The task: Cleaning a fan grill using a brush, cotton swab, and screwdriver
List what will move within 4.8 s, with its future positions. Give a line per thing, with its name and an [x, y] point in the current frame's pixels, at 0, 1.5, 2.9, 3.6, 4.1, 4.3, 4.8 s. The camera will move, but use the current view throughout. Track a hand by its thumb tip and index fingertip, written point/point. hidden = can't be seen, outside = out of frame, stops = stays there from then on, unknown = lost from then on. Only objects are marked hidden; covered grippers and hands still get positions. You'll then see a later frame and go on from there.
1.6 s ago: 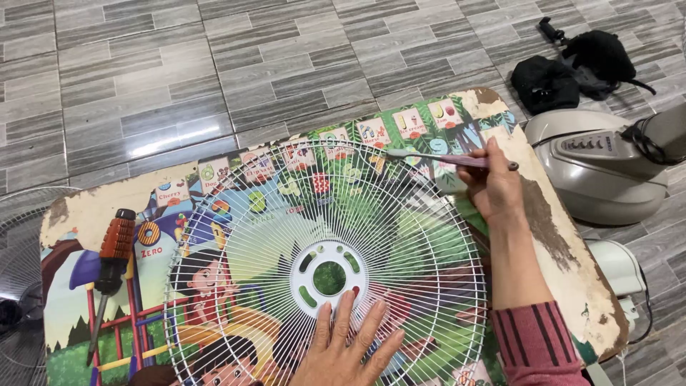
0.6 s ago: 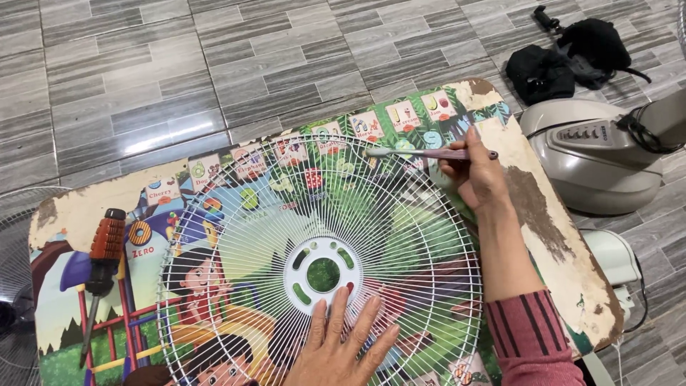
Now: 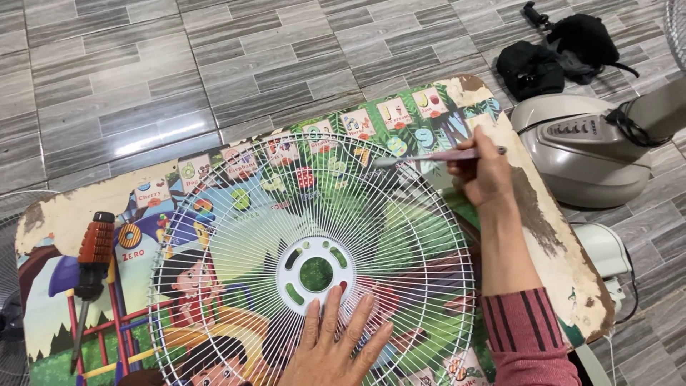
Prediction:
pink and grey toothbrush: [439, 157] [466, 159] [423, 198] [421, 198] [432, 193] [440, 191] [421, 202]
right hand: [476, 128]/[469, 148] [514, 131]/[505, 145] [444, 158]/[440, 180] [440, 158]/[435, 177] [455, 151]/[454, 169] [463, 150]/[460, 169] [442, 162]/[436, 179]

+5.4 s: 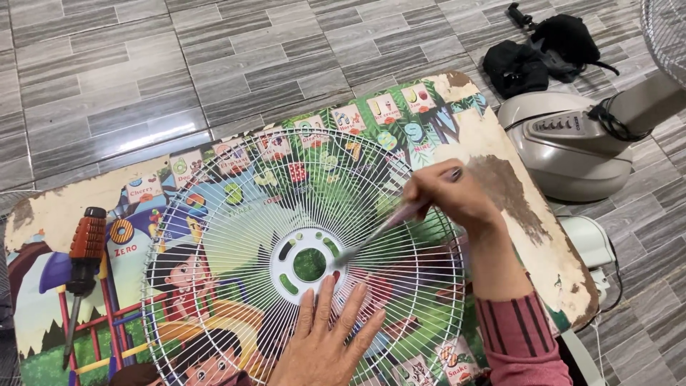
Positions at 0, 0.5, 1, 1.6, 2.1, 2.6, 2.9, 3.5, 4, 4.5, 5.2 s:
pink and grey toothbrush: [397, 218] [455, 198] [487, 180] [430, 146] [423, 141] [401, 145] [399, 140] [381, 188] [379, 171] [376, 178] [370, 147]
right hand: [413, 185]/[412, 198] [487, 138]/[481, 169] [518, 133]/[515, 150] [474, 122]/[455, 139] [465, 117]/[450, 134] [439, 118]/[428, 135] [443, 117]/[426, 134] [416, 155]/[404, 169] [407, 130]/[401, 152] [382, 146]/[381, 174] [388, 111]/[381, 141]

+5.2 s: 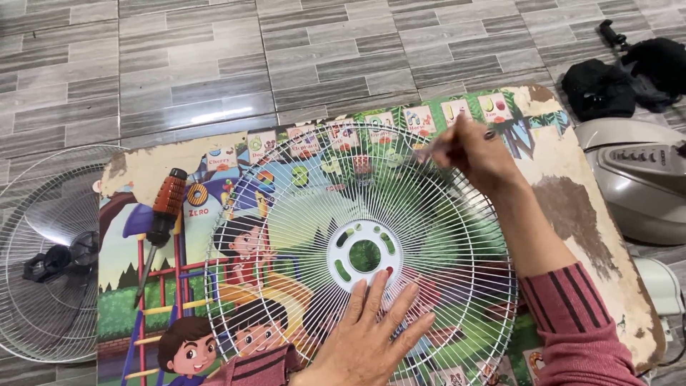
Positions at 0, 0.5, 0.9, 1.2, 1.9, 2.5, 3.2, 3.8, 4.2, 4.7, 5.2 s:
pink and grey toothbrush: [437, 148] [407, 171] [404, 159] [403, 171] [457, 105] [499, 173] [556, 239] [464, 185] [466, 180] [481, 165] [474, 148]
white wire fan grill: [364, 255] [362, 255] [362, 256] [362, 257] [365, 251] [369, 246] [348, 256] stops
right hand: [463, 114]/[449, 144] [440, 128]/[427, 154] [442, 124]/[429, 150] [437, 135]/[424, 157] [477, 110]/[460, 114] [478, 181]/[470, 176] [577, 272]/[545, 269] [522, 164]/[491, 190] [524, 155]/[498, 182] [530, 141]/[504, 165] [525, 128]/[502, 150]

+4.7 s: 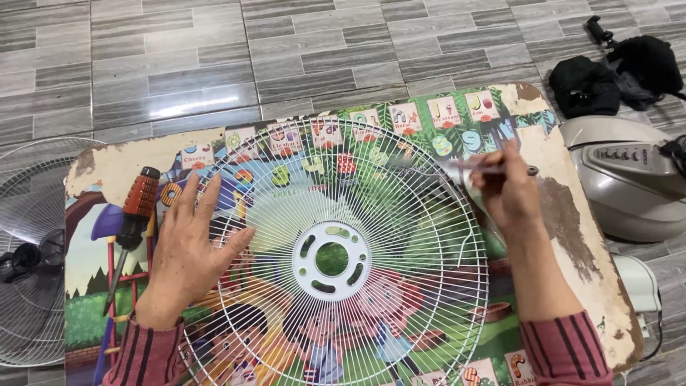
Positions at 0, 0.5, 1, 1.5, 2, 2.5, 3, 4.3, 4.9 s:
pink and grey toothbrush: [469, 166] [463, 149] [455, 156] [455, 144] [447, 142] [434, 139] [421, 140] [418, 129] [421, 140]
right hand: [519, 143]/[492, 167] [515, 129]/[491, 152] [504, 130]/[480, 154] [504, 128]/[476, 149] [494, 128]/[468, 146] [483, 126]/[459, 144] [470, 124]/[447, 144] [463, 111]/[440, 128] [468, 116]/[448, 136]

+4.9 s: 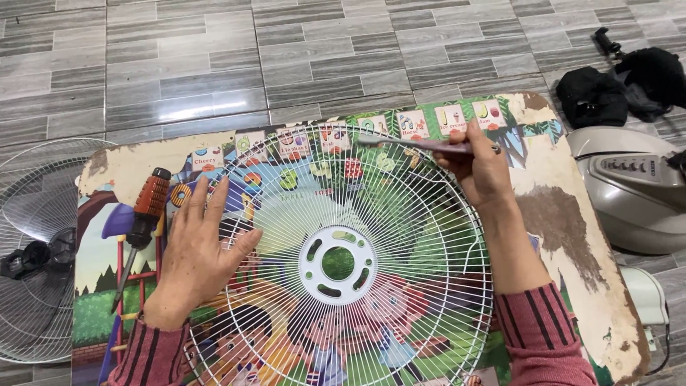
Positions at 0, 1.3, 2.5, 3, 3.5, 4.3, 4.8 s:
pink and grey toothbrush: [429, 145] [434, 145] [438, 168] [430, 174] [436, 175] [450, 227] [501, 227]
right hand: [476, 122]/[456, 141] [489, 132]/[466, 144] [450, 158]/[443, 177] [442, 177]/[446, 200] [442, 170]/[450, 199] [457, 242]/[461, 270] [532, 231]/[527, 253]

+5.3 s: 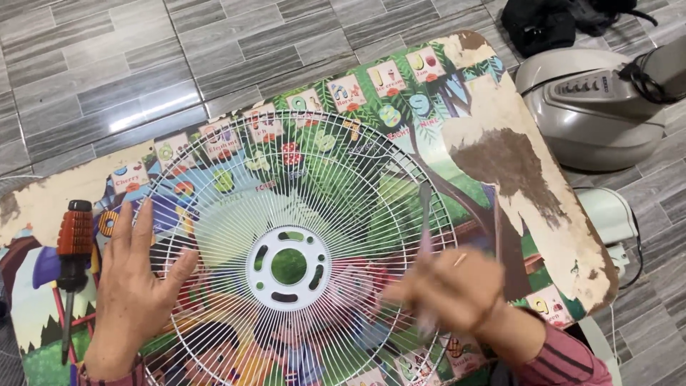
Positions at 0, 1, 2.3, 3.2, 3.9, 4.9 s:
pink and grey toothbrush: [426, 247] [384, 283] [381, 268] [381, 261] [379, 259] [395, 262]
right hand: [399, 286]/[404, 284] [342, 331]/[384, 339] [338, 314]/[376, 310] [342, 305]/[380, 304] [342, 309]/[378, 304] [348, 314]/[380, 307]

